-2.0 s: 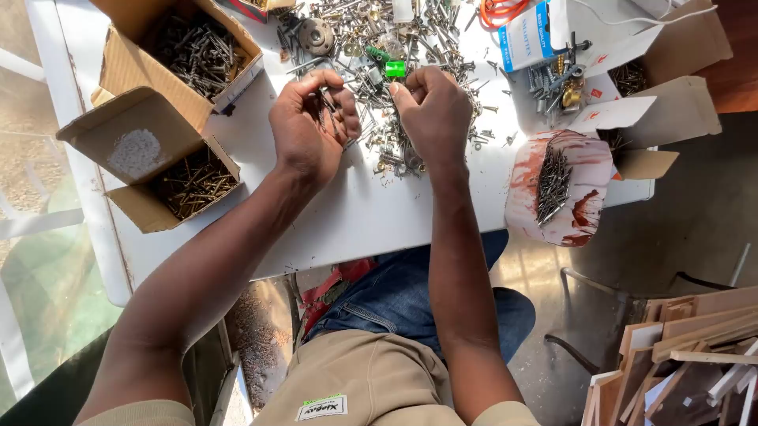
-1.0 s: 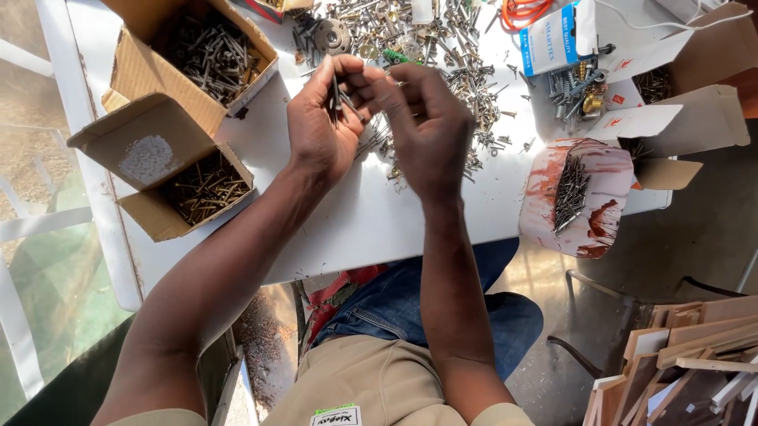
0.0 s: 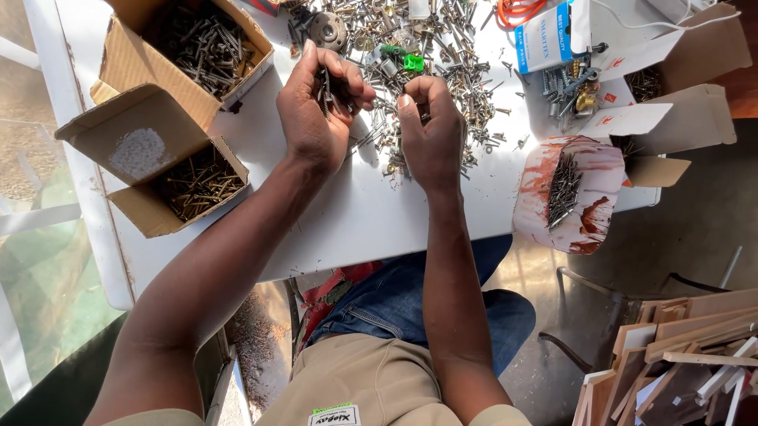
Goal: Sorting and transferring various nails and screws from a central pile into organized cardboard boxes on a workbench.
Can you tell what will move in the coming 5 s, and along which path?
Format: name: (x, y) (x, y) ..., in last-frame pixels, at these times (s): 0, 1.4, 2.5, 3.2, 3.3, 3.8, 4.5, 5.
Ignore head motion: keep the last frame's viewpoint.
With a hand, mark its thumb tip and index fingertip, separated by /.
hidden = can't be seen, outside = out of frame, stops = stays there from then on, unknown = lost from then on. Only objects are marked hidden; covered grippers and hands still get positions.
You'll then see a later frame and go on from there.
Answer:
bright green plastic piece: (413, 63) (413, 63) (384, 61) (353, 50) stops
left hand: (310, 43)/(335, 76) (307, 26)/(328, 73) (317, 24)/(336, 76) (326, 28)/(342, 78) (325, 28)/(341, 79) (313, 28)/(338, 72) stops
right hand: (406, 100)/(405, 95) (417, 146)/(422, 142) (396, 80)/(399, 74) (446, 104)/(485, 86) (417, 104)/(456, 76) (430, 138)/(438, 118) (435, 158)/(436, 155) (395, 136)/(407, 124)

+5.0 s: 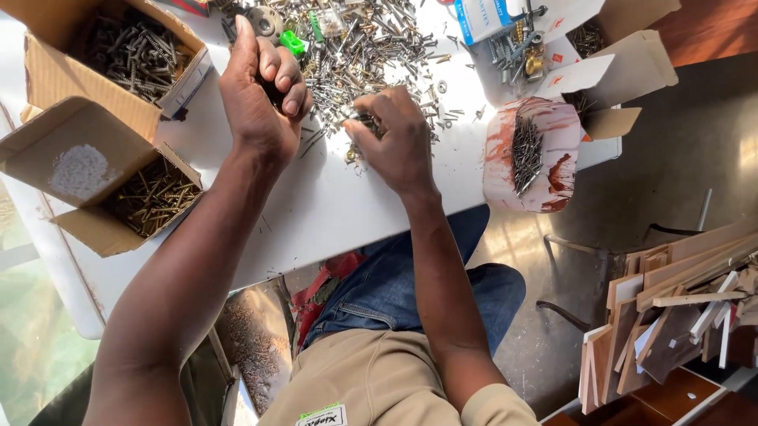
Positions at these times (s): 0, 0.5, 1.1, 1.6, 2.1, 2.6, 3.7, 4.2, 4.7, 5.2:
handful of dark nails: (271, 90) (269, 87) (266, 88) (268, 89) (274, 81) (283, 84) (284, 73) (289, 77) (290, 84) (296, 83)
left hand: (239, 20)/(265, 76) (240, 19)/(266, 75) (239, 21)/(265, 78) (240, 20)/(266, 77) (228, 35)/(293, 33) (241, 32)/(308, 18) (214, 28)/(309, 14) (227, 32)/(313, 27) (238, 30)/(316, 35) (257, 35)/(316, 43)
right hand: (350, 123)/(360, 109) (387, 105)/(385, 102) (346, 94)/(348, 84) (381, 88)/(387, 83) (372, 78)/(373, 73) (322, 76)/(324, 74) (296, 97)/(303, 109) (362, 128)/(365, 126) (380, 144)/(385, 135) (339, 141)/(344, 141)

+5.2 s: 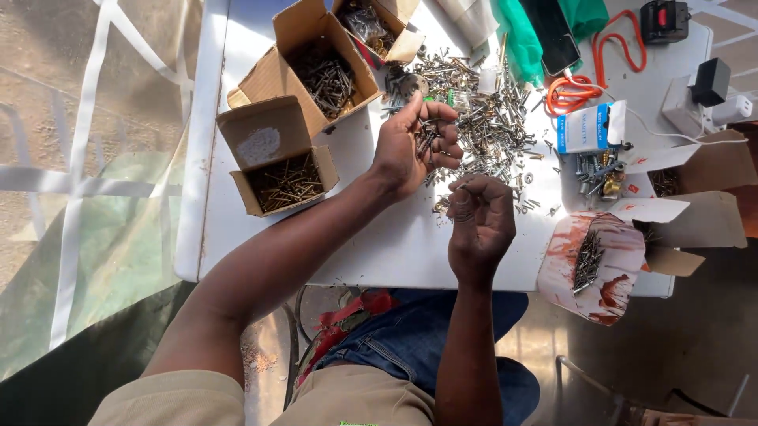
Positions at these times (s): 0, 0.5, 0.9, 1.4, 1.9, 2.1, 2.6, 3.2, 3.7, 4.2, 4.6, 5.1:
handful of dark nails: (425, 135) (427, 134) (430, 140) (431, 140) (429, 136) (427, 142) (429, 143) (439, 147) (461, 140) (430, 128) (400, 116) (352, 98)
single brass screw: hidden hidden hidden hidden (390, 168) (439, 166) hidden hidden hidden hidden hidden hidden
left hand: (413, 92)/(454, 112) (418, 93)/(453, 115) (427, 99)/(460, 122) (426, 98)/(456, 126) (426, 97)/(462, 118) (417, 97)/(456, 112) (418, 96)/(463, 103) (428, 104)/(472, 118) (452, 117)/(482, 108) (506, 203)/(506, 119) (497, 223)/(523, 154) (469, 140)/(467, 119)
right hand: (462, 189)/(465, 190) (322, 189)/(314, 189) (368, 184)/(367, 183) (298, 176)/(302, 180) (405, 161)/(400, 153) (454, 166)/(443, 159) (451, 138)/(447, 141) (434, 147)/(446, 145) (463, 138)/(453, 154) (470, 150)/(445, 159) (485, 155)/(466, 155) (317, 89)/(323, 111)

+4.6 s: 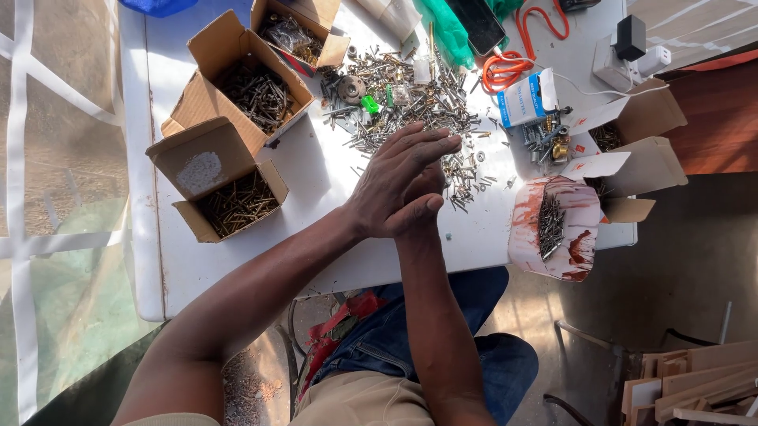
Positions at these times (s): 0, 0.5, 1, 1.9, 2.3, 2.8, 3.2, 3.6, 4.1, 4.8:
handful of dark nails: (335, 123) (281, 113) hidden hidden hidden hidden hidden hidden hidden hidden
left hand: (447, 207)/(458, 138) (411, 133)/(406, 113) (400, 134)/(407, 116) (360, 103)/(368, 97) (357, 97)/(366, 93) (353, 95)/(362, 91) (354, 94)/(364, 92) (356, 95)/(367, 94) (357, 94)/(367, 93) (364, 97)/(374, 96)
right hand: (432, 145)/(414, 148) (241, 111)/(255, 131) (253, 63)/(275, 52) (421, 188)/(425, 174) (425, 180)/(430, 177) (393, 163)/(395, 147) (380, 168)/(380, 159) (431, 160)/(430, 156) (370, 162)/(381, 167) (441, 160)/(441, 157)

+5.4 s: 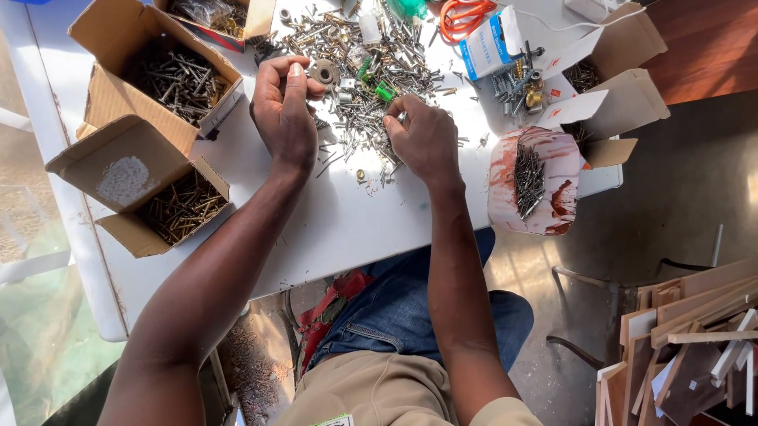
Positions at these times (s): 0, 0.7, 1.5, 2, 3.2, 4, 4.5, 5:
left hand: (294, 67)/(307, 64) (294, 71)/(309, 66) (298, 72)/(312, 67) (298, 72)/(312, 66) (299, 73)/(312, 67) (302, 73)/(315, 68) (308, 77)/(321, 68) (349, 113)/(338, 118)
right hand: (388, 123)/(395, 122) (418, 129)/(414, 126) (385, 136)/(388, 125) (401, 124)/(402, 128) (379, 126)/(385, 137) (367, 102)/(372, 109) (406, 100)/(410, 114) (450, 113)/(409, 82)

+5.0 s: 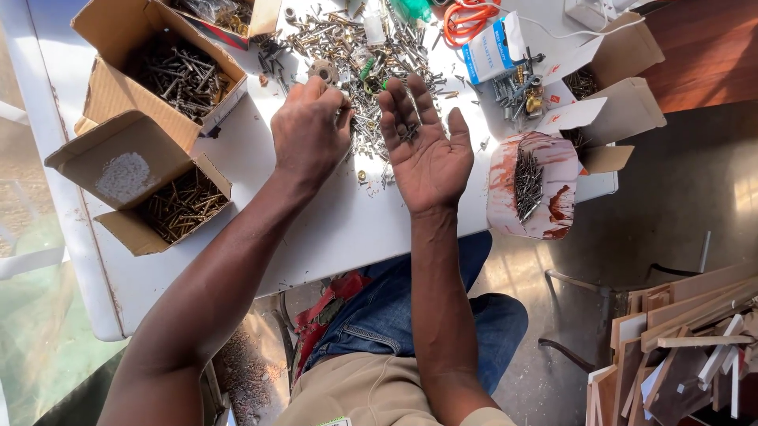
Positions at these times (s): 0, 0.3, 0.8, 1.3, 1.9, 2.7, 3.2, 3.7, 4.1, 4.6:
handful of small screws: (406, 131) (414, 137) (385, 142) hidden hidden hidden hidden hidden hidden hidden
left hand: (351, 108)/(341, 114) (327, 107)/(343, 112) (376, 113)/(379, 96) (321, 77)/(330, 67) (321, 81)/(329, 76) (337, 94)/(324, 102) (326, 72)/(329, 81) (327, 71)/(330, 79) (313, 58)/(324, 76) (321, 63)/(324, 75)
right hand: (454, 110)/(413, 78) (472, 114)/(422, 80) (413, 109)/(376, 106) (344, 126)/(352, 122) (362, 104)/(366, 109) (398, 110)/(390, 111) (340, 141)/(345, 138) (405, 118)/(400, 124) (352, 123)/(348, 115) (381, 110)/(387, 117)

